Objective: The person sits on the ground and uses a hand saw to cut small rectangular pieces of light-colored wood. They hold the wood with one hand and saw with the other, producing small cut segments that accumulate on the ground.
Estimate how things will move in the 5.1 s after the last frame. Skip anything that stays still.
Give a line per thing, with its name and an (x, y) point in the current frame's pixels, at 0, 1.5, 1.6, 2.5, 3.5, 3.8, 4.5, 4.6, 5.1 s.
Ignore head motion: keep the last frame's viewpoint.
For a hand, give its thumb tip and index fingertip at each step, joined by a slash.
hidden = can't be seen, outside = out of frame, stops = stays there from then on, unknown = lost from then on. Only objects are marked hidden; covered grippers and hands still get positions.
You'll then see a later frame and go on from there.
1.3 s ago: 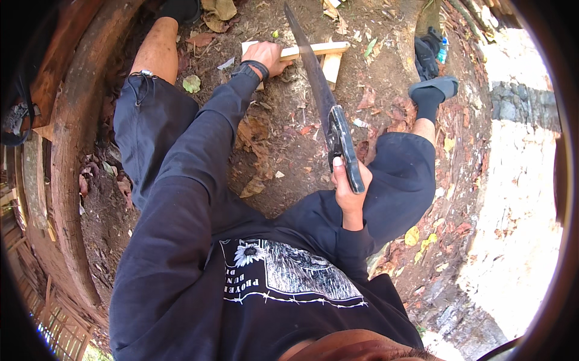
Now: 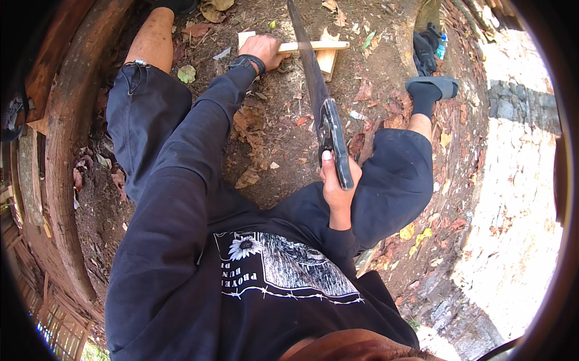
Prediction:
hand saw with black handle: (320, 97) (402, 110) (405, 109) (407, 111) (370, 108) (351, 105) (351, 99) stops
light wood slat: (291, 48) (300, 36) (289, 50) (263, 31) outside (260, 20) (280, 41) (285, 42) (293, 58)
short light wood piece: hidden hidden hidden (312, 90) (312, 90) (312, 90) (306, 83) (314, 76) (308, 58)
left hand: (287, 56)/(276, 50) (289, 28)/(280, 35) (285, 38)/(277, 39) (261, 24)/(260, 27) (326, 6)/outside (277, 26)/(262, 19) (284, 33)/(275, 20) (284, 34)/(275, 21) (300, 38)/(298, 36)
right hand: (324, 156)/(324, 164) (388, 168)/(382, 172) (390, 165)/(385, 171) (391, 166)/(385, 170) (327, 149)/(335, 146) (307, 159)/(317, 145) (301, 98)/(316, 96) (306, 89)/(318, 87) (292, 77)/(312, 66)

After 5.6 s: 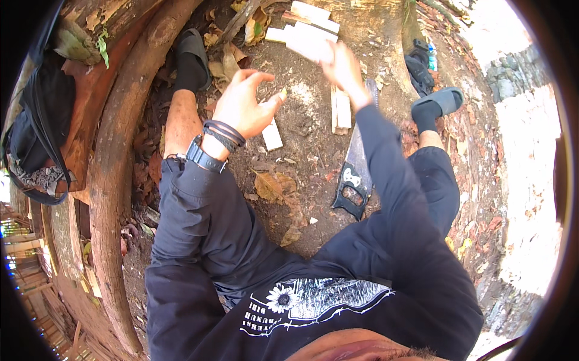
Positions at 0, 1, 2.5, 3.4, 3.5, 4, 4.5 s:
light wood slat: (304, 45) (315, 34) stops
light rectangular wood block: (271, 132) (267, 124) (270, 117) (268, 122) (267, 122) (258, 121) (276, 127)
long green branch: hidden hidden hidden hidden hidden (449, 223) (424, 217)
left hand: (280, 96)/(267, 78) (271, 125)/(249, 112) (282, 127)/(266, 113) (267, 113)/(252, 103) (270, 120)/(254, 103) (250, 115)/(232, 103) (258, 82)/(252, 66)
right hand: (318, 60)/(328, 38) (330, 123)/(350, 103) (305, 51)/(308, 34) (264, 142)/(281, 135) (264, 144)/(279, 133) (360, 130)/(370, 117) (422, 247)/(429, 250)

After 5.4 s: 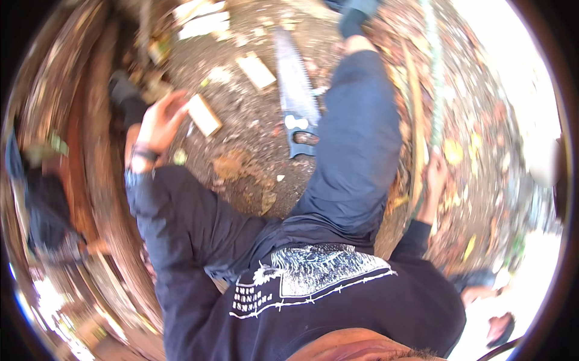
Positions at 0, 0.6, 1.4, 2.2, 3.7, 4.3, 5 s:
hand saw with black handle: (295, 92) (295, 92) (295, 92) (286, 91) (324, 68) (284, 79) (248, 99)
long green branch: (436, 99) (266, 78) (225, 87) (229, 86) (226, 90) (221, 96) (226, 92)
left hand: (187, 108)/(186, 93) (143, 122)/(141, 110) (206, 112)/(204, 98) (224, 82)/(218, 87) (216, 89)/(215, 99) (230, 92)/(219, 88) (217, 83)/(218, 97)
right hand: (435, 152)/(432, 153) (364, 43)/(362, 23) (240, 81)/(237, 69) (296, 157)/(301, 144) (382, 125)/(385, 138) (347, 127)/(350, 131) (286, 137)/(290, 139)

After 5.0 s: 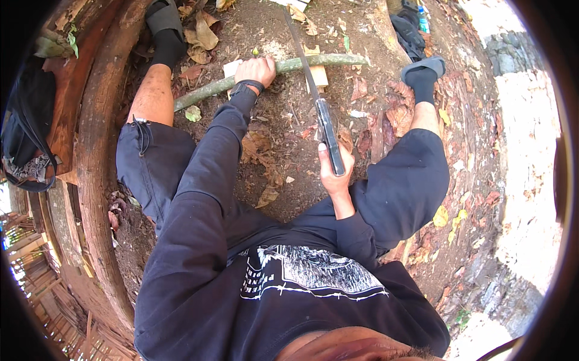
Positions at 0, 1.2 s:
hand saw with black handle: (317, 95) (315, 113)
left hand: (270, 57)/(262, 70) (287, 66)/(280, 69)
right hand: (322, 146)/(324, 149) (315, 163)/(320, 171)

